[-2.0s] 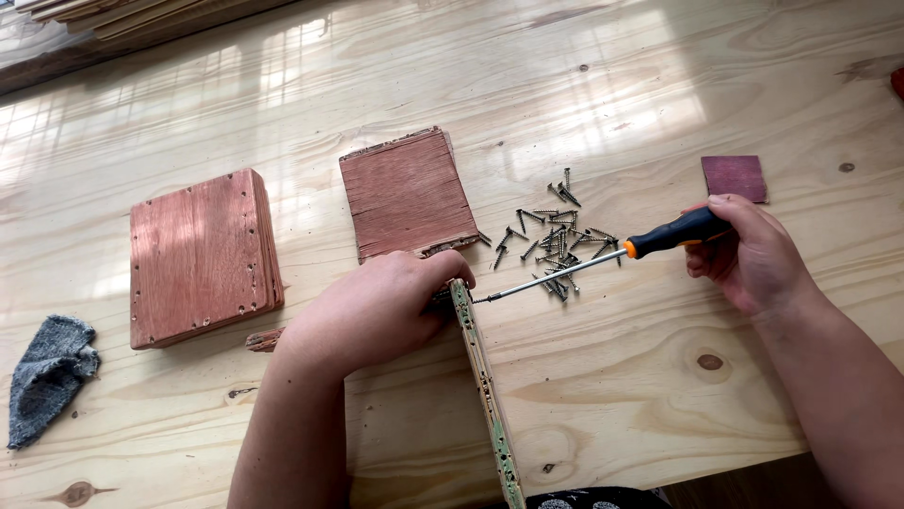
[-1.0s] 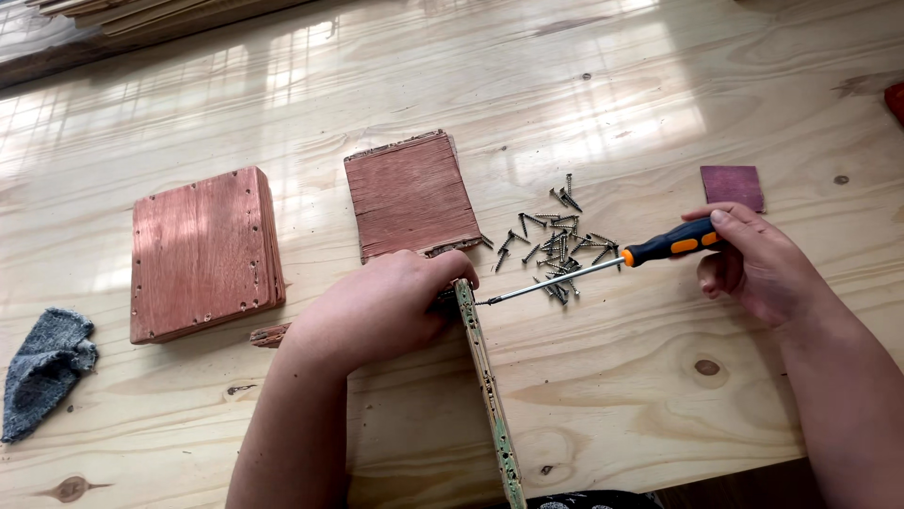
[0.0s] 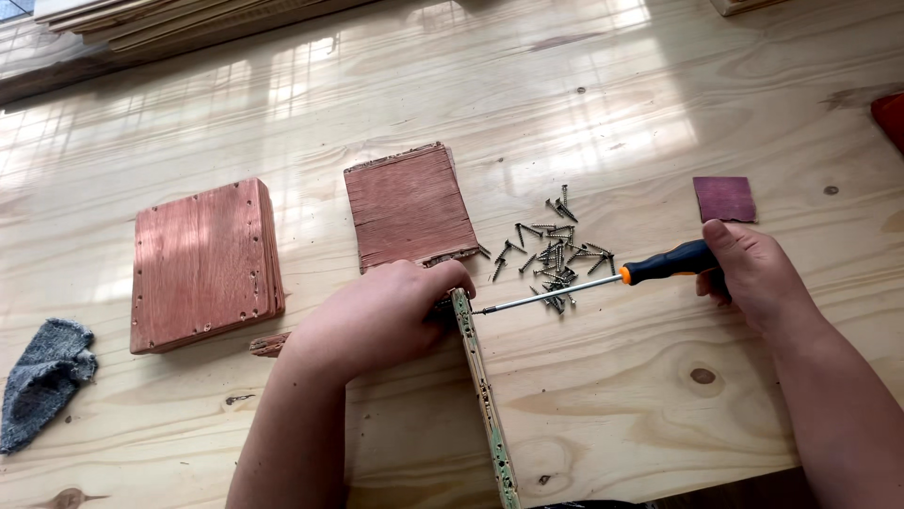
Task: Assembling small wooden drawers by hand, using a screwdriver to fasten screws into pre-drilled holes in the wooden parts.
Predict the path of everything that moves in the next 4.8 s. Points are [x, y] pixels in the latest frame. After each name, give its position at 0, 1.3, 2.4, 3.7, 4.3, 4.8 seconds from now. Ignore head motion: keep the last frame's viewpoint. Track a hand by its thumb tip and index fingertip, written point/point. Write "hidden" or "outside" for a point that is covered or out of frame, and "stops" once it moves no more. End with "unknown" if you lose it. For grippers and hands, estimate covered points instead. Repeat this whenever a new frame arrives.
left hand: [440, 323]/[464, 299] [436, 324]/[458, 302] [433, 322]/[456, 302] [440, 323]/[463, 299] [436, 325]/[449, 301] [434, 322]/[442, 305]
right hand: [709, 218]/[696, 257] [711, 244]/[697, 241] [704, 236]/[699, 258] [719, 240]/[688, 237] [715, 252]/[705, 225] [715, 235]/[695, 263]

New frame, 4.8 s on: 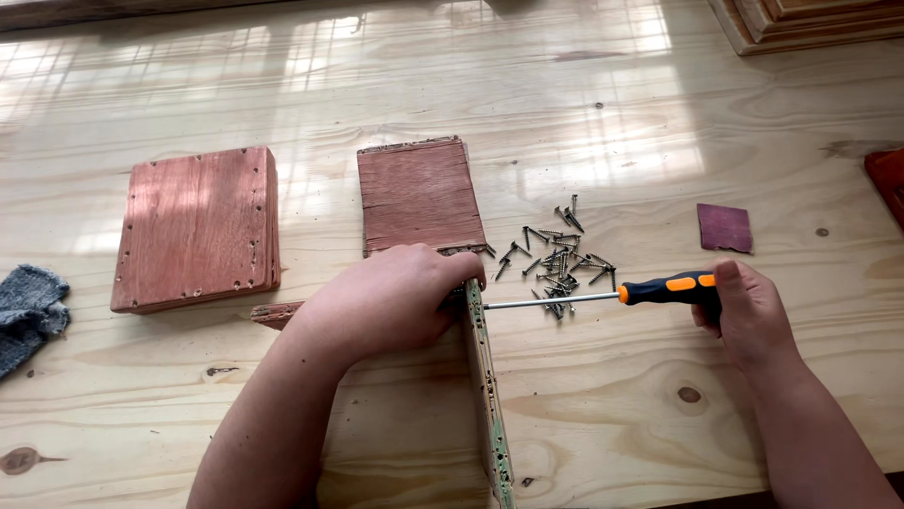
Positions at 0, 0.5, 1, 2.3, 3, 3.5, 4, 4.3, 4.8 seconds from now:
black and orange screwdriver: [626, 293] [624, 286] [624, 290] [657, 232] stops
metal screw: hidden hidden hidden hidden hidden [610, 268] [549, 292] [506, 309] [486, 318]
left hand: [448, 309]/[456, 294] [456, 311]/[468, 294] [457, 311]/[469, 295] [466, 320]/[463, 293] [463, 324]/[463, 297] [461, 322]/[458, 296] [455, 318]/[464, 287] stops
right hand: [722, 259]/[697, 285] [716, 266]/[694, 261] [703, 268]/[698, 274] [654, 264]/[665, 244] [609, 270]/[609, 261] [617, 265]/[614, 261] [584, 281]/[586, 277] [509, 303]/[514, 308] [489, 315]/[495, 323]

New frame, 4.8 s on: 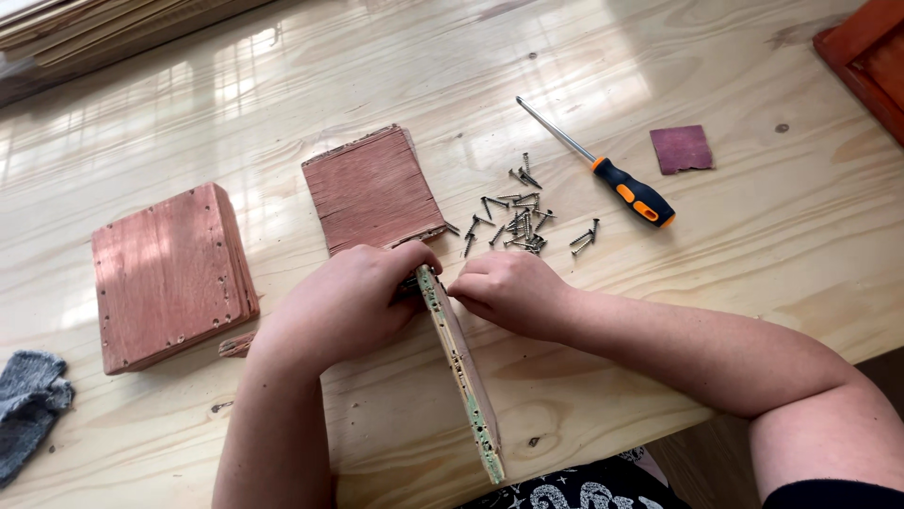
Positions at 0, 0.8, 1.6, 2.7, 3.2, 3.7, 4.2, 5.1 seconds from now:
black and orange screwdriver: [600, 167] [592, 170] [660, 148] [581, 221] [582, 230] stops
right hand: [460, 288]/[468, 295] [610, 203]/[636, 154] [750, 100]/[745, 116] [637, 165]/[641, 163] [643, 176]/[647, 171] [648, 184]/[640, 177] [651, 173]/[644, 207] [669, 191]/[647, 184]

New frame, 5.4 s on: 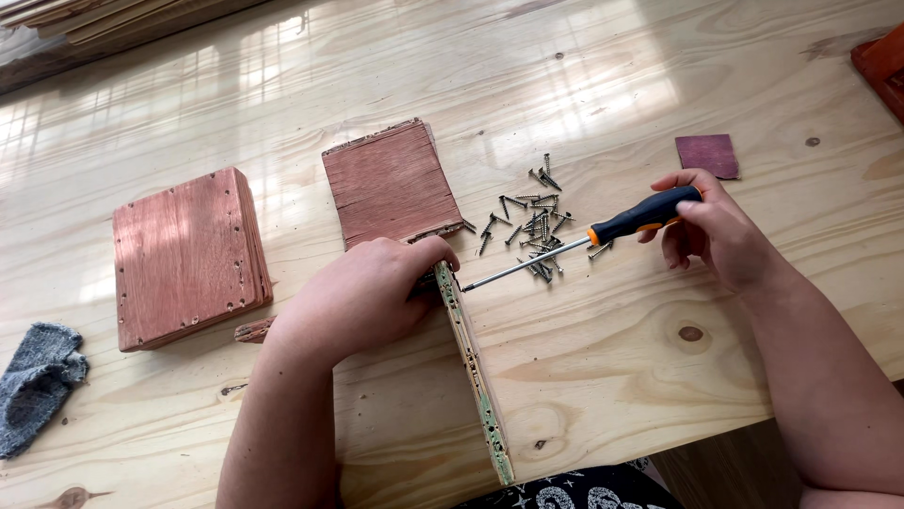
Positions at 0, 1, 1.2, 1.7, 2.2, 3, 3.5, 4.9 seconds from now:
black and orange screwdriver: [596, 235] [594, 242] [594, 238] [595, 238] [596, 237] [642, 178] [642, 170] [657, 159]
reddish plywood panel: [388, 184] [388, 184] [388, 184] [388, 184] [388, 184] [385, 199] [384, 195] [345, 451]
left hand: [424, 295]/[445, 270] [425, 294]/[443, 271] [425, 294]/[445, 270] [425, 294]/[446, 269] [427, 294]/[451, 267] [354, 202]/[324, 141] [387, 215]/[352, 111] [306, 487]/[288, 459]
right hand: [689, 195]/[660, 195] [665, 206]/[661, 210] [681, 207]/[663, 199] [678, 202]/[662, 196] [671, 192]/[657, 204] [754, 165]/[741, 166] [750, 157]/[730, 157] [758, 160]/[744, 163]

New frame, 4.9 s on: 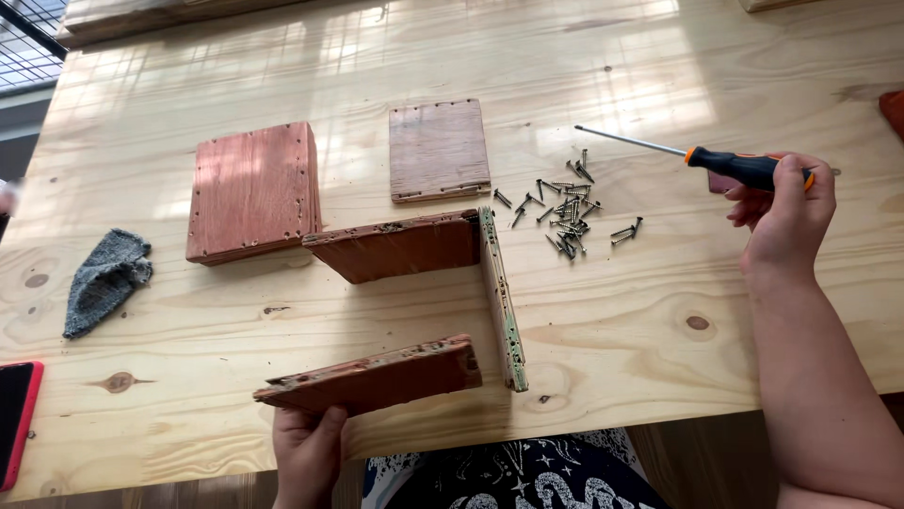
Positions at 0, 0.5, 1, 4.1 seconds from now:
black and orange screwdriver: [694, 156] [679, 168] [682, 173] hidden
reddish plywood panel: [370, 379] [391, 388] [418, 403] [405, 395]
left hand: [330, 405]/[317, 379] [351, 427]/[309, 374] [445, 410]/[429, 381] [369, 402]/[374, 388]

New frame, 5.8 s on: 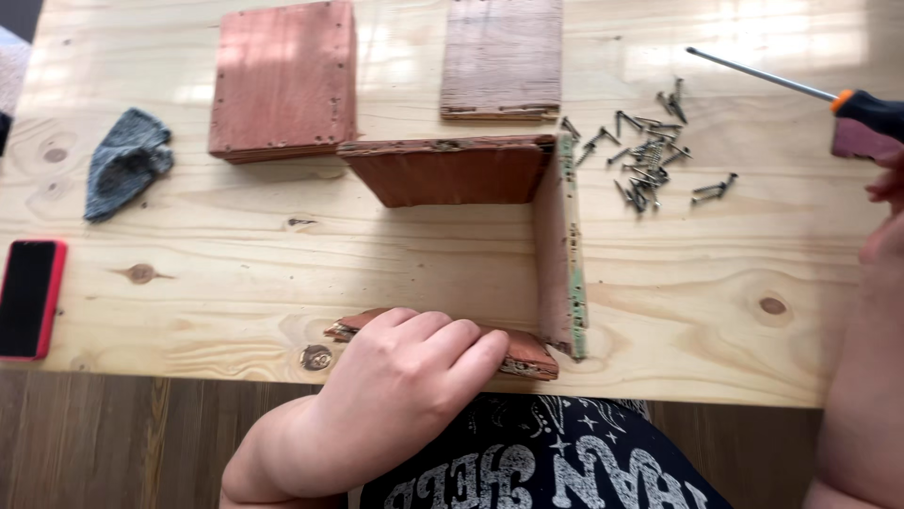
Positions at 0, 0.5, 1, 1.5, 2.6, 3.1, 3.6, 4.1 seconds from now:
black and orange screwdriver: [845, 102] [839, 100] [799, 117] [782, 135] [799, 135] stops
reddish plywood panel: [445, 344] [458, 328] [469, 324] [468, 330] [475, 335] [489, 334] [512, 334] [511, 333]
metal screw: [708, 188] [708, 188] [708, 188] [708, 188] [624, 350] [628, 347] [623, 347] [616, 350]
left hand: [461, 345]/[472, 364] [522, 345]/[522, 321] [531, 339]/[531, 313] [537, 344]/[534, 320] [536, 350]/[539, 321] [543, 347]/[546, 318] [567, 341]/[604, 338] [572, 344]/[601, 338]
right hand: [893, 168]/[886, 150] outside [843, 161]/[882, 123] [770, 164]/[777, 139] [649, 361]/[635, 354] [653, 360]/[632, 346] [651, 358]/[623, 347] [646, 363]/[613, 350]

